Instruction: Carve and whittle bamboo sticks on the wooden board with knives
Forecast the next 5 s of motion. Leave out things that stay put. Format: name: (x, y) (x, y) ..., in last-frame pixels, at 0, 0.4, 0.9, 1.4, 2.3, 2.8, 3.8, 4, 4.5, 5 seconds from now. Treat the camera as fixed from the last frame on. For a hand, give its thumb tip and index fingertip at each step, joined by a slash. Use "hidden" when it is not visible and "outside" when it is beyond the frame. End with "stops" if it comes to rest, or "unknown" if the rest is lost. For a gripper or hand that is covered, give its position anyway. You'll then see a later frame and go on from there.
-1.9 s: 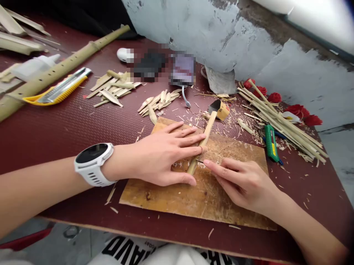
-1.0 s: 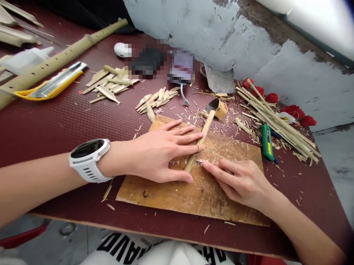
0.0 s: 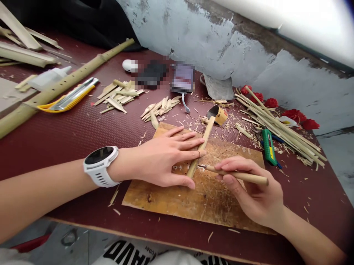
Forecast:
wooden-handled carving knife: (235, 174) (233, 176) (232, 171) (232, 173) (231, 174) (239, 158) (227, 171) (224, 171) (220, 173) (219, 173)
right hand: (227, 180)/(224, 172) (214, 176)/(210, 171) (214, 174)/(211, 169) (212, 173)/(208, 171) (210, 172)/(209, 174) (263, 176)/(232, 151) (217, 170)/(211, 160) (214, 171)/(205, 160) (211, 172)/(199, 163) (212, 173)/(198, 162)

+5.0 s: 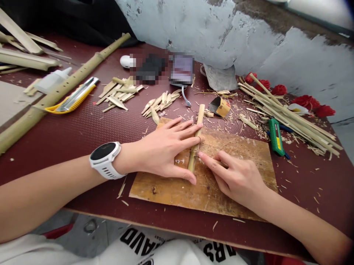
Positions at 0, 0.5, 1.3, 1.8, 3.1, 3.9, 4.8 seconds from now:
split bamboo stick: (196, 138) (197, 139) (191, 142) (189, 143) (185, 144) (186, 146) (187, 146)
wooden-handled carving knife: (222, 165) (223, 167) (228, 165) (239, 152) (231, 156) stops
left hand: (195, 184)/(204, 140) (195, 183)/(204, 138) (188, 158)/(199, 146) (190, 149)/(193, 147) (194, 150)/(186, 147) (194, 151)/(186, 148) (192, 151)/(189, 149)
right hand: (215, 166)/(200, 155) (217, 169)/(202, 155) (225, 165)/(211, 152) (237, 153)/(228, 133) (223, 156)/(223, 141) (222, 154)/(224, 140) (223, 154)/(222, 143)

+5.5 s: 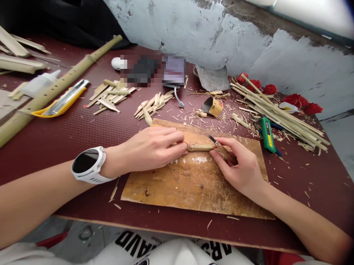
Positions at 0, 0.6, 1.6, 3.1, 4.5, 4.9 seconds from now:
split bamboo stick: (180, 147) (180, 148) (175, 157) (173, 151) (180, 184) (180, 192)
wooden-handled carving knife: (225, 152) (228, 156) (229, 149) (221, 155) (217, 160) (216, 161)
left hand: (184, 151)/(182, 149) (182, 153)/(197, 150) (186, 163)/(189, 163) (181, 151)/(190, 147) (187, 190)/(195, 147) (189, 190)/(199, 145)
right hand: (215, 153)/(214, 142) (213, 158)/(214, 149) (209, 158)/(212, 146) (217, 159)/(205, 144) (211, 164)/(199, 153) (210, 165)/(199, 156)

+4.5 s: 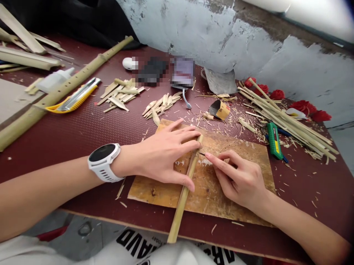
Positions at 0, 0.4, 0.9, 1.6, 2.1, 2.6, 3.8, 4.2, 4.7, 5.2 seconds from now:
split bamboo stick: (187, 186) (187, 194) (186, 193) (187, 193) (185, 192) (186, 194) (168, 181) (177, 152) (174, 154) (173, 155)
wooden-handled carving knife: (224, 163) (223, 165) (223, 163) (226, 163) (224, 164) (225, 163) (236, 156) (236, 155) (227, 165) (220, 163)
left hand: (194, 193)/(202, 150) (196, 193)/(206, 148) (197, 188)/(206, 149) (196, 189)/(208, 147) (195, 189)/(206, 146) (195, 189)/(207, 147) (191, 174)/(218, 153) (192, 153)/(200, 143) (191, 154)/(187, 152) (188, 154)/(187, 155)
right hand: (218, 167)/(206, 156) (217, 169)/(206, 158) (218, 169)/(206, 158) (223, 168)/(207, 160) (217, 166)/(211, 156) (219, 164)/(208, 154) (228, 156)/(227, 151) (230, 157)/(227, 142) (220, 166)/(209, 147) (216, 168)/(204, 150)

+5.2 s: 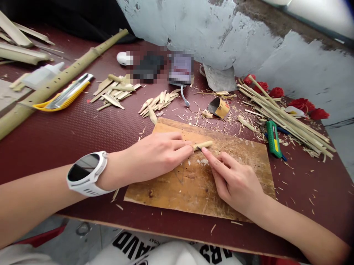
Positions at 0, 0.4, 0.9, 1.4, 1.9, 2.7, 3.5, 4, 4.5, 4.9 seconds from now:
split bamboo stick: (171, 155) (170, 160) (169, 161) (168, 163) (168, 163) (170, 165) (187, 142) (195, 141) stops
wooden-handled carving knife: (220, 163) (218, 168) (218, 170) (219, 170) (219, 165) (218, 168) (231, 155) (223, 163) (222, 163) (220, 164)
left hand: (187, 154)/(186, 154) (189, 157)/(190, 153) (191, 157)/(190, 154) (189, 154)/(188, 154) (190, 152)/(184, 155) (196, 151)/(189, 150) (186, 151)/(195, 155) (195, 173)/(205, 141) (196, 176)/(204, 138) (195, 179)/(204, 139)
right hand: (215, 168)/(203, 149) (215, 173)/(202, 153) (212, 174)/(201, 152) (213, 173)/(202, 152) (212, 168)/(201, 149) (212, 172)/(200, 152) (229, 157)/(221, 141) (220, 168)/(208, 156) (220, 167)/(202, 157) (221, 167)/(201, 158)

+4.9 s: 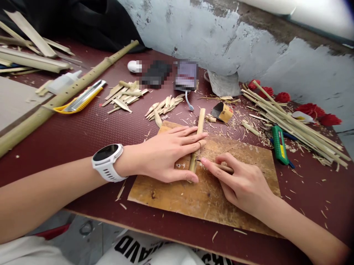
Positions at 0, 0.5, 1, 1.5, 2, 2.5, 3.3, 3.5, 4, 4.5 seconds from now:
split bamboo stick: (196, 145) (197, 144) (196, 147) (191, 150) (178, 162) (176, 177) (178, 190) (176, 192) (184, 207) (184, 208)
wooden-handled carving knife: (223, 168) (223, 169) (228, 167) (239, 162) (233, 167) (230, 169) (228, 174) (228, 174) (227, 172) (227, 175)
left hand: (197, 182)/(206, 142) (198, 181)/(207, 142) (196, 180)/(206, 142) (195, 157)/(188, 151) (196, 167)/(189, 156) (193, 168)/(197, 165) (196, 173)/(207, 142) (195, 169)/(208, 145) (201, 193)/(211, 153) (200, 192)/(209, 153)
right hand: (223, 171)/(204, 161) (225, 173)/(205, 163) (221, 169)/(209, 159) (235, 167)/(225, 152) (229, 167)/(222, 152) (224, 170)/(216, 155) (221, 171)/(211, 156) (221, 171)/(211, 156) (217, 174)/(207, 163) (218, 177)/(207, 167)

